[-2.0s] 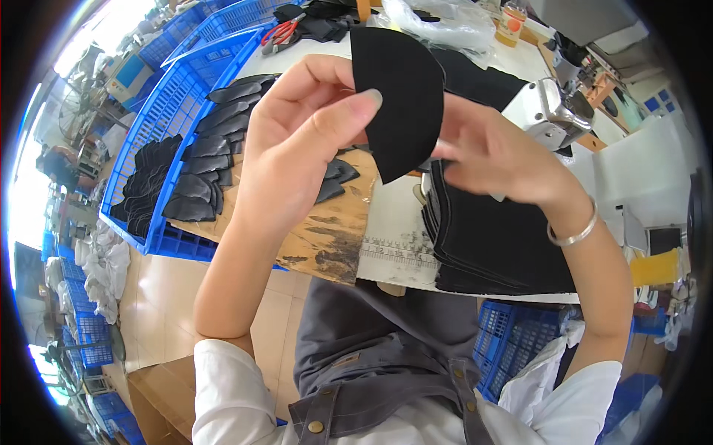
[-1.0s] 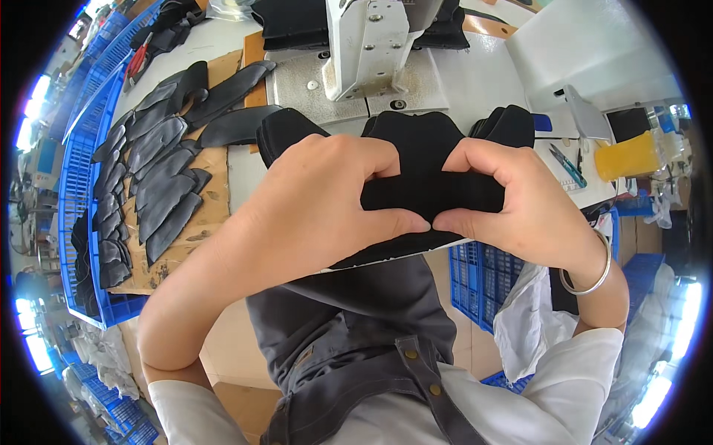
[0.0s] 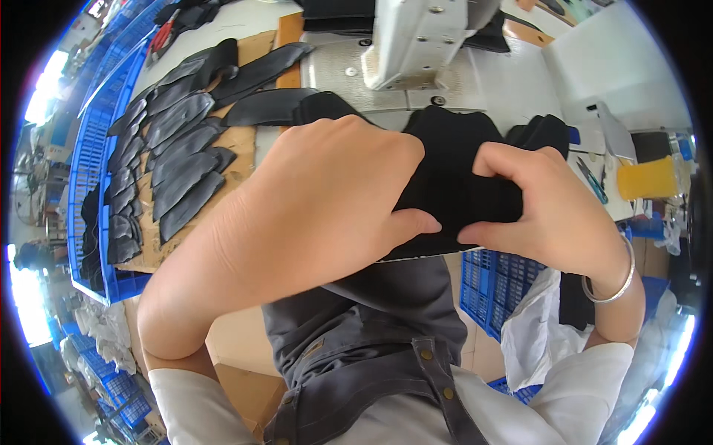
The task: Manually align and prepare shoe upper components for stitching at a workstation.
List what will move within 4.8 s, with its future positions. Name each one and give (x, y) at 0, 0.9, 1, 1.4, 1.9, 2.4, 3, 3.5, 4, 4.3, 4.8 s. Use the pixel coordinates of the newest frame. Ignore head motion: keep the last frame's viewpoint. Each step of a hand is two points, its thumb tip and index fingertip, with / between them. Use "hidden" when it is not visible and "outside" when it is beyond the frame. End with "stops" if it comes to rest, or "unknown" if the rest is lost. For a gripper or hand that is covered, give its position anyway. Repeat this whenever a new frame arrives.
small black curved reinforcement piece: (451, 198) (438, 203) (438, 198) (452, 197) (461, 198) (459, 194) (464, 196) outside hidden hidden hidden
black scalloped shoe upper panel: (446, 167) (446, 167) (446, 167) (446, 167) (446, 167) (446, 167) (449, 169) outside (348, 8) stops
small black curved reinforcement piece: (271, 108) (271, 108) (271, 108) (271, 108) (271, 108) (271, 108) (271, 108) (271, 108) (294, 99) (301, 91) (105, 9)
left hand: (408, 215)/(371, 184) (387, 213)/(357, 186) (382, 212)/(361, 175) (427, 263)/(462, 203) (415, 247)/(468, 213) (421, 250)/(461, 215) (425, 255)/(440, 168) (185, 27)/outside (304, 99)/(314, 64) (297, 105)/(294, 87) (161, 43)/(185, 39)
right hand: (477, 238)/(499, 188) (479, 233)/(498, 182) (480, 234)/(500, 187) (509, 210)/(537, 206) (516, 214)/(541, 209) (524, 219)/(543, 199) (518, 222)/(522, 176) (534, 202)/(524, 155) (518, 206)/(505, 169) (498, 212)/(479, 176) (383, 153)/(366, 25)

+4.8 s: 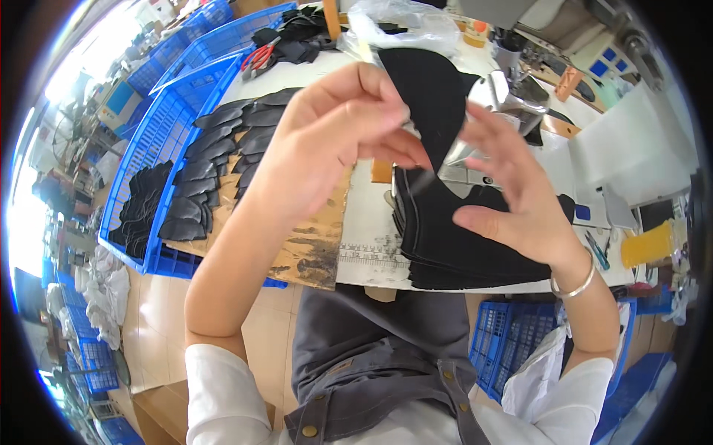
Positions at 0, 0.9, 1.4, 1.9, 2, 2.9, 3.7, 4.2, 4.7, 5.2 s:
small black curved reinforcement piece: (429, 100) (508, 244) (509, 243) (508, 243) (505, 242) (485, 245) (502, 246) (503, 244) (497, 250) (513, 244)
black scalloped shoe upper panel: (474, 243) (474, 243) (474, 243) (474, 243) (474, 243) (474, 243) (474, 243) (474, 243) (474, 243) (502, 227)
left hand: (388, 105)/(392, 107) (488, 260)/(464, 238) (486, 260)/(466, 234) (484, 260)/(466, 234) (483, 259)/(465, 235) (464, 247)/(442, 233) (457, 298)/(492, 270) (463, 292)/(494, 270) (475, 297)/(488, 228) (474, 271)/(482, 202)
right hand: (463, 202)/(466, 130) (512, 270)/(516, 246) (512, 270)/(516, 244) (507, 272)/(514, 244) (503, 271)/(512, 242) (509, 273)/(524, 242) (534, 258)/(552, 256) (532, 263)/(551, 259) (501, 292)/(513, 221) (546, 259)/(552, 231)

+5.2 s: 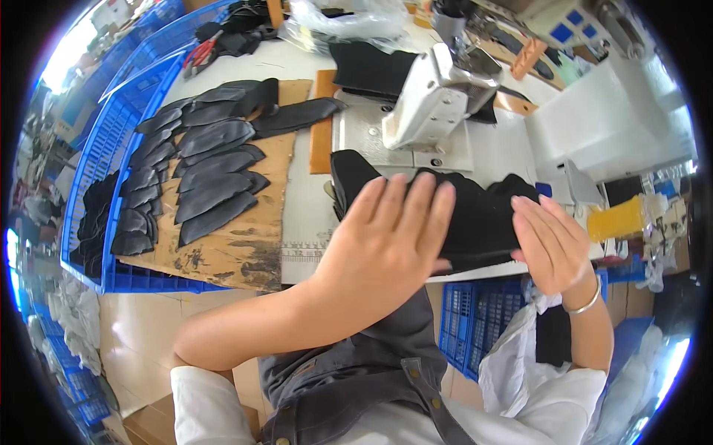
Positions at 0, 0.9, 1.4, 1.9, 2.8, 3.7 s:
black scalloped shoe upper panel: (457, 214) (382, 77) stops
small black curved reinforcement piece: (295, 116) (337, 107) (325, 104) (311, 105) (313, 128) (308, 121)
left hand: (428, 263)/(431, 189) (347, 94)/(335, 70) (318, 113)/(317, 107) (299, 116)/(301, 110) (181, 53)/(196, 50) (308, 90)/(310, 79)
right hand: (508, 246)/(513, 215) (488, 240)/(479, 217) (427, 182)/(417, 168) (309, 98)/(314, 120) (349, 112)/(352, 119) (316, 147)/(314, 127)

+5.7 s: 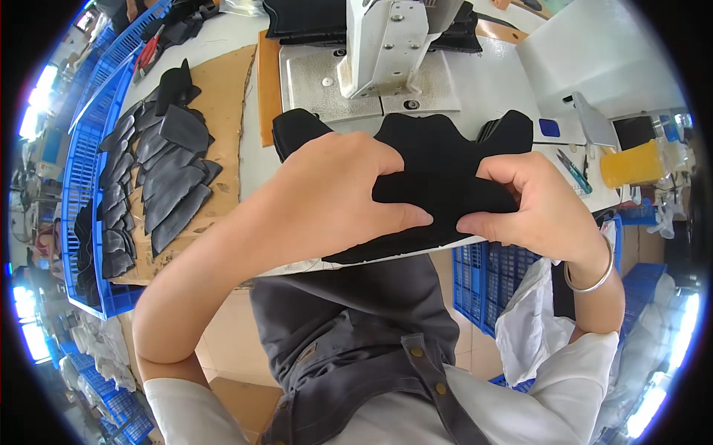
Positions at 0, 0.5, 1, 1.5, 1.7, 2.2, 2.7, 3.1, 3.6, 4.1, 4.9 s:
small black curved reinforcement piece: (443, 198) (447, 200) (444, 204) (421, 201) (416, 201) (418, 200) (439, 197) (438, 197) (440, 200) (468, 193) hidden
black scalloped shoe upper panel: (426, 165) (426, 165) (426, 165) (426, 165) (426, 165) (426, 165) (426, 165) (426, 165) (426, 165) (412, 146) (288, 3)
left hand: (420, 216)/(354, 191) (420, 219)/(355, 192) (418, 218)/(363, 189) (369, 206)/(330, 193) (373, 206)/(336, 194) (374, 229)/(353, 197) (416, 272)/(440, 219) (404, 258)/(442, 219) (422, 265)/(443, 213) (450, 237)/(452, 163) (341, 18)/outside
right hand: (467, 226)/(499, 206) (472, 232)/(499, 205) (463, 226)/(496, 200) (449, 224)/(501, 193) (452, 224)/(508, 188) (453, 223)/(501, 191) (489, 201)/(520, 209) (497, 212)/(517, 214) (496, 220)/(491, 175) (501, 218)/(488, 177) (455, 224)/(433, 199)

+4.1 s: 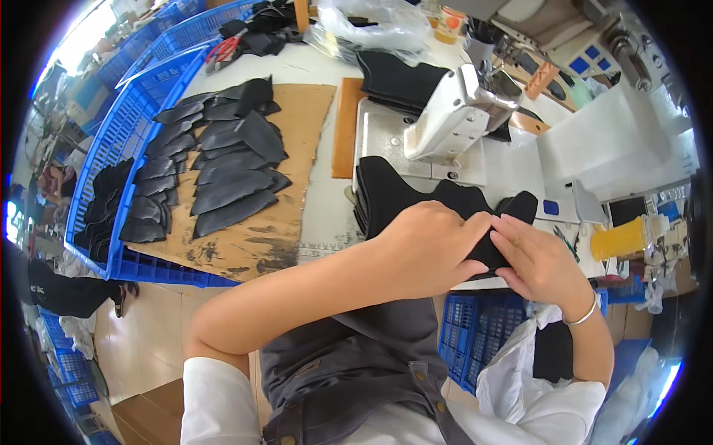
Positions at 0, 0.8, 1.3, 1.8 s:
black scalloped shoe upper panel: (451, 206) (379, 63) (404, 78) (404, 78)
curled black reinforcement piece: (256, 96) (256, 96) (256, 96) (243, 110)
left hand: (468, 276)/(478, 223) (415, 90)/(430, 70) (231, 111)/(229, 116) (245, 128)/(239, 110)
right hand: (504, 271)/(500, 238) (473, 267)/(464, 244) (416, 199)/(402, 179) (249, 114)/(245, 98)

